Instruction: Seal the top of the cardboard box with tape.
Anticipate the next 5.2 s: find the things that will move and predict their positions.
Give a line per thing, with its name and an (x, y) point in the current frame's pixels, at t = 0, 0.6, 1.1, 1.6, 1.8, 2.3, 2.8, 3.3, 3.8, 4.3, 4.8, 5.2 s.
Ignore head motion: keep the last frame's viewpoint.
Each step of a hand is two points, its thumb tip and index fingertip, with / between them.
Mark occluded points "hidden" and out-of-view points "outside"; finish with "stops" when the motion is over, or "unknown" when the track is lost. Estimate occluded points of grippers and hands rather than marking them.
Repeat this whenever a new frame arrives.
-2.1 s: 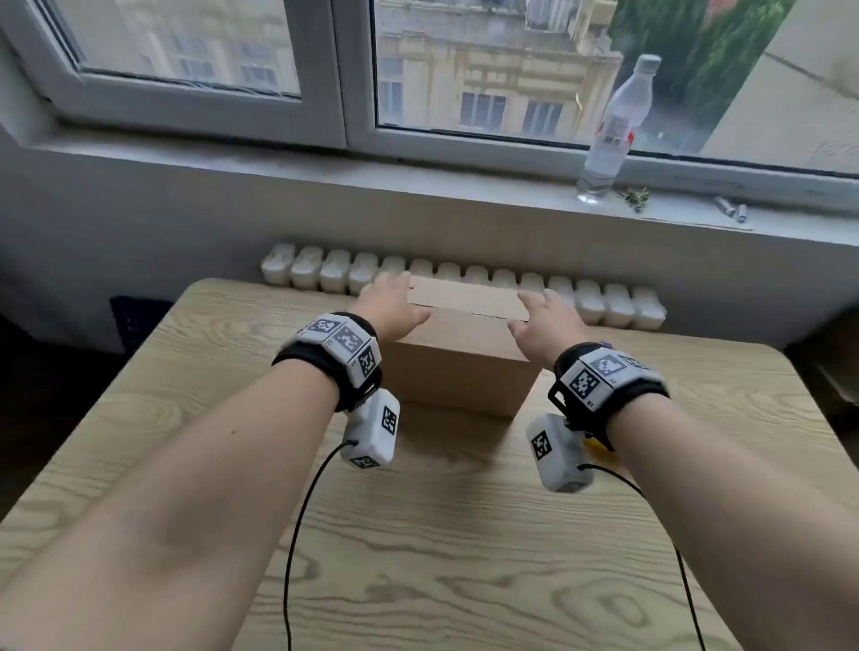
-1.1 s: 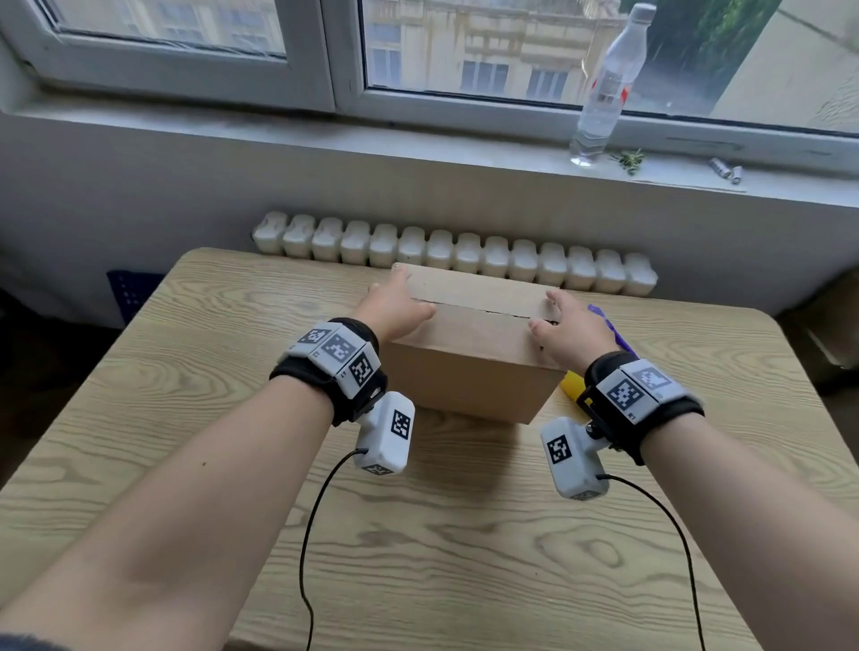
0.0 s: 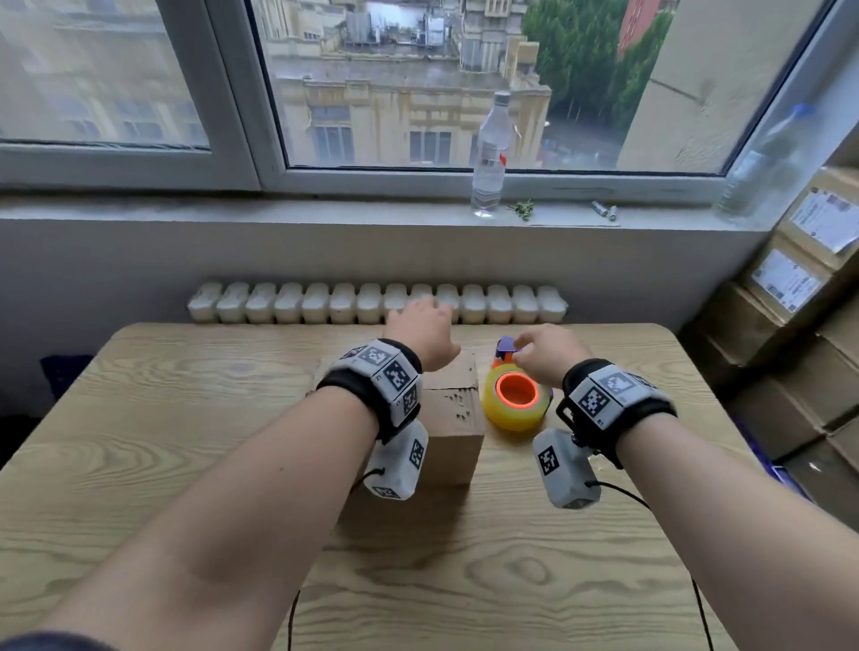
brown cardboard box: (436, 413) (436, 413) (436, 413) (436, 413) (436, 413) (436, 413) (436, 413) (436, 413) (436, 413) (436, 413) (436, 413) (386, 434)
blue and orange tape dispenser with tape roll: (515, 389) (515, 389) (528, 392) (555, 355) (551, 334) (479, 333) (411, 333) (387, 360) (374, 370) (362, 379) stops
left hand: (459, 341)/(448, 311) (541, 356)/(530, 341) (517, 361)/(505, 341) (513, 300)/(498, 309) (478, 281)/(475, 305) (399, 288)/(398, 311) (338, 318)/(326, 325) (287, 363)/(280, 377) (289, 379)/(292, 391) (303, 390)/(299, 408) (306, 395)/(311, 388) (328, 441)/(336, 363)
right hand: (519, 352)/(513, 347) (549, 367)/(547, 369) (543, 391)/(553, 380) (570, 346)/(570, 333) (568, 333)/(563, 314) (502, 333)/(494, 303) (427, 344)/(407, 290) (384, 369)/(346, 315) (362, 374)/(323, 334) (366, 378)/(329, 341) (368, 378)/(330, 343) (371, 379)/(338, 336)

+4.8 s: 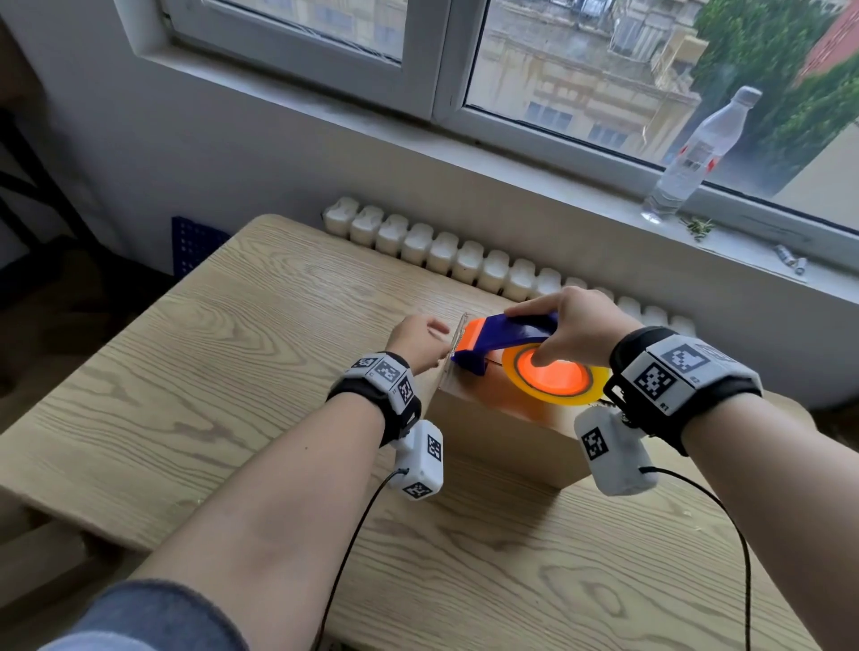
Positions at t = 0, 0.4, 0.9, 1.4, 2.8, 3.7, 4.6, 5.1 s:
brown cardboard box: (507, 413) (508, 413) (512, 410) (533, 412) (538, 414) (534, 412) (550, 425) (555, 424)
blue and orange tape dispenser with tape roll: (534, 358) (537, 357) (547, 356) (606, 371) (614, 373) (640, 388) (651, 390) (652, 388)
left hand: (446, 346)/(449, 341) (469, 403)/(481, 326) (468, 398)/(482, 322) (473, 405)/(482, 314) (515, 418)/(509, 319) (533, 368)/(511, 325) (561, 408)/(542, 336) (565, 444)/(557, 337)
right hand: (536, 357)/(502, 307) (540, 360)/(511, 302) (561, 360)/(520, 303) (636, 382)/(575, 321) (651, 383)/(586, 321) (676, 384)/(603, 339) (685, 391)/(622, 333) (680, 392)/(622, 333)

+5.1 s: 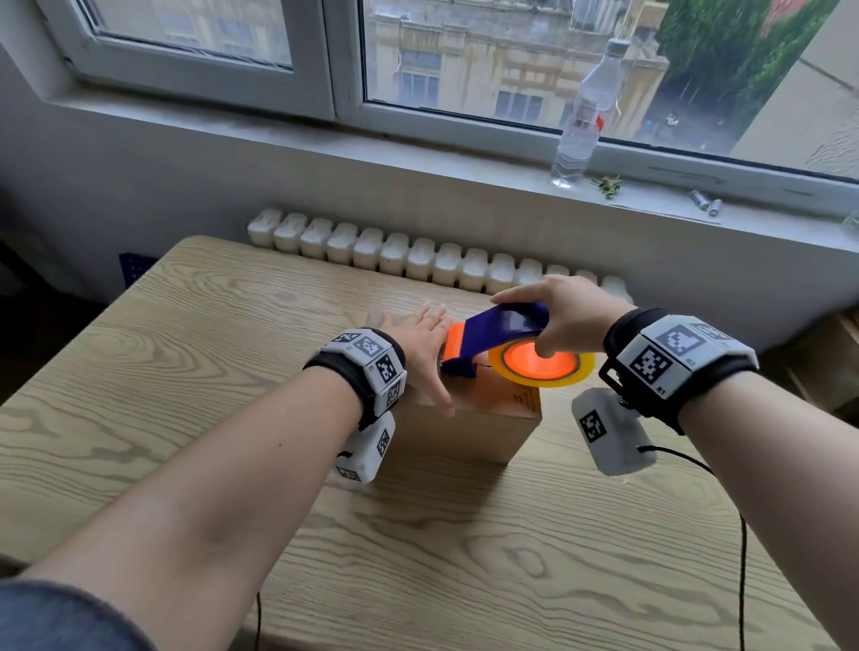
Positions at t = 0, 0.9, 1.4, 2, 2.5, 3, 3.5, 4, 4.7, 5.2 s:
brown cardboard box: (450, 396) (452, 387) (448, 387) (449, 383) (453, 385) (457, 381) (451, 368) (453, 369) (449, 369) (445, 363)
blue and orange tape dispenser with tape roll: (521, 345) (585, 359) (581, 359) (584, 361) (647, 373) (643, 377) (621, 390) (638, 401) (612, 400) (599, 398)
left hand: (453, 413)/(448, 311) (473, 384)/(447, 312) (501, 389)/(476, 318) (540, 395)/(503, 317) (540, 395)/(506, 319) (565, 398)/(552, 326) (550, 355)/(557, 327) (553, 360)/(555, 343) (553, 368)/(540, 318) (543, 373)/(546, 316)
right hand: (544, 344)/(488, 296) (631, 357)/(558, 314) (620, 354)/(546, 315) (629, 358)/(557, 313) (702, 373)/(625, 326) (691, 366)/(623, 326) (669, 398)/(616, 338) (695, 424)/(641, 353) (648, 390)/(598, 348) (630, 383)/(586, 349)

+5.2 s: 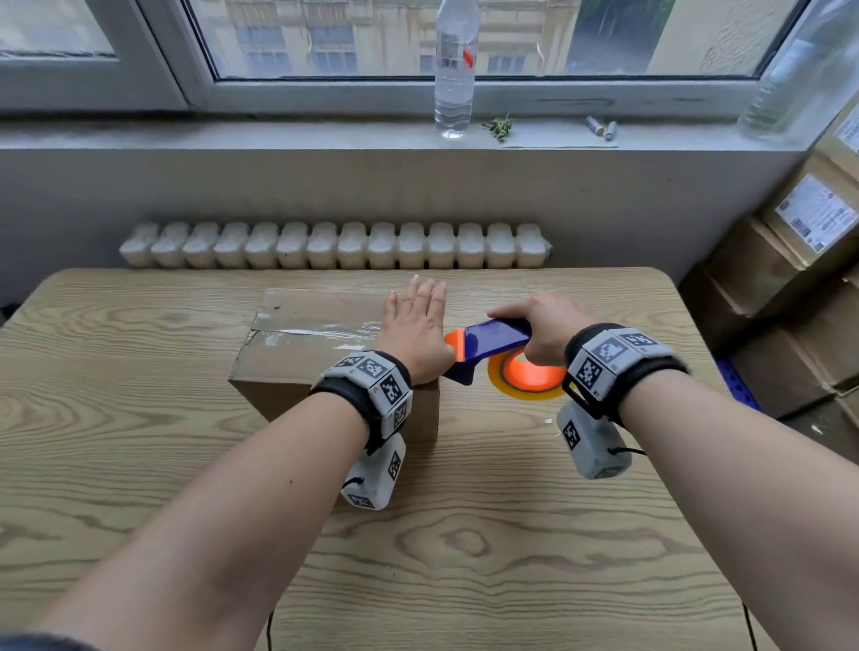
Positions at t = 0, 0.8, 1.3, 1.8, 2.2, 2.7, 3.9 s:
brown cardboard box: (338, 356) (338, 356) (345, 355) (360, 365) (331, 362) (301, 363) (319, 360)
blue and orange tape dispenser with tape roll: (510, 356) (521, 370) (523, 389) (523, 412) stops
left hand: (446, 344)/(441, 281) (443, 349)/(446, 279) (434, 309)/(419, 263) (349, 336)/(289, 285) (282, 330)/(243, 306) (264, 333)/(252, 340) (460, 333)/(462, 294)
right hand: (532, 335)/(485, 307) (540, 356)/(540, 353) (547, 366)/(545, 370) (404, 343)/(441, 357) (406, 322)/(415, 340) (376, 315)/(403, 294) (525, 342)/(515, 313)

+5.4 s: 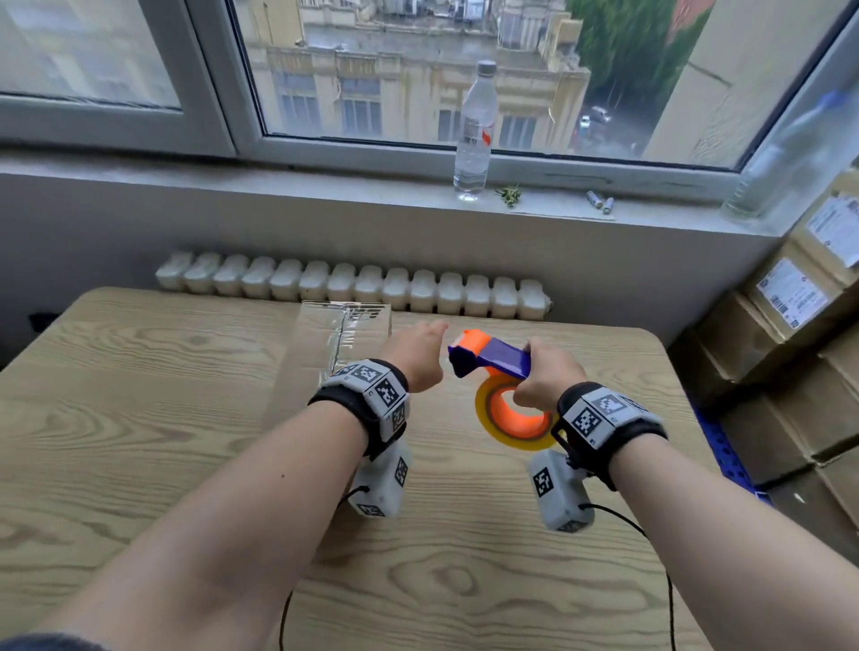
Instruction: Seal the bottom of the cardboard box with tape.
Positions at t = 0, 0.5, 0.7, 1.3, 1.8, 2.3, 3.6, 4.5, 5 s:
blue and orange tape dispenser with tape roll: (509, 389) (485, 381) (477, 382) (467, 375) (404, 373) (362, 419) (362, 432) (341, 440) (341, 437)
left hand: (429, 358)/(444, 319) (418, 316)/(421, 350) (413, 332)/(413, 351) (390, 343)/(387, 349) (281, 346)/(268, 363) (248, 405)/(227, 424) (252, 415)/(237, 437) (258, 434)/(253, 443) (292, 420)/(273, 440)
right hand: (522, 388)/(520, 367) (505, 385)/(500, 349) (498, 390)/(494, 352) (485, 393)/(477, 342) (410, 393)/(392, 329) (343, 422)/(305, 366) (340, 440)/(296, 398) (332, 440)/(288, 400) (328, 437)/(292, 390)

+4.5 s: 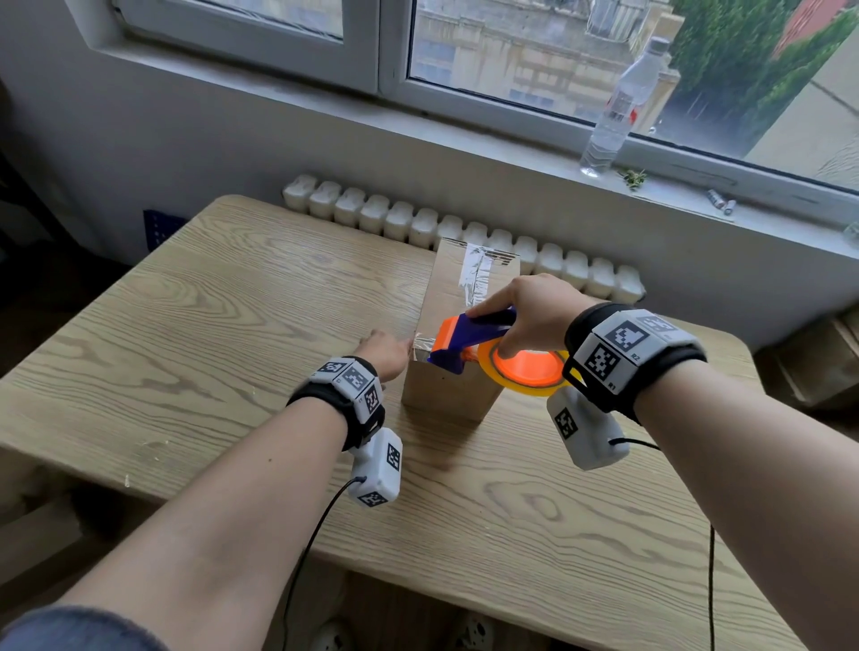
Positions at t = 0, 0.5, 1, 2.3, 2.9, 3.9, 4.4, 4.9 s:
brown cardboard box: (460, 332) (460, 332) (465, 328) (469, 324) (471, 329) (484, 324) stops
blue and orange tape dispenser with tape roll: (509, 353) (508, 350) (548, 353) (567, 359) (618, 380) (616, 381) (619, 391) (627, 405)
left hand: (407, 341)/(392, 350) (440, 335)/(414, 351) (437, 336)/(415, 356) (490, 350)/(434, 284) (489, 353)/(434, 285) (542, 346)/(515, 292) (555, 332)/(522, 283) (555, 337)/(527, 283)
right hand: (505, 350)/(463, 312) (502, 347)/(467, 304) (560, 360)/(509, 312) (585, 364)/(520, 324) (647, 387)/(570, 341) (648, 386)/(588, 332) (659, 403)/(605, 342) (643, 404)/(605, 360)

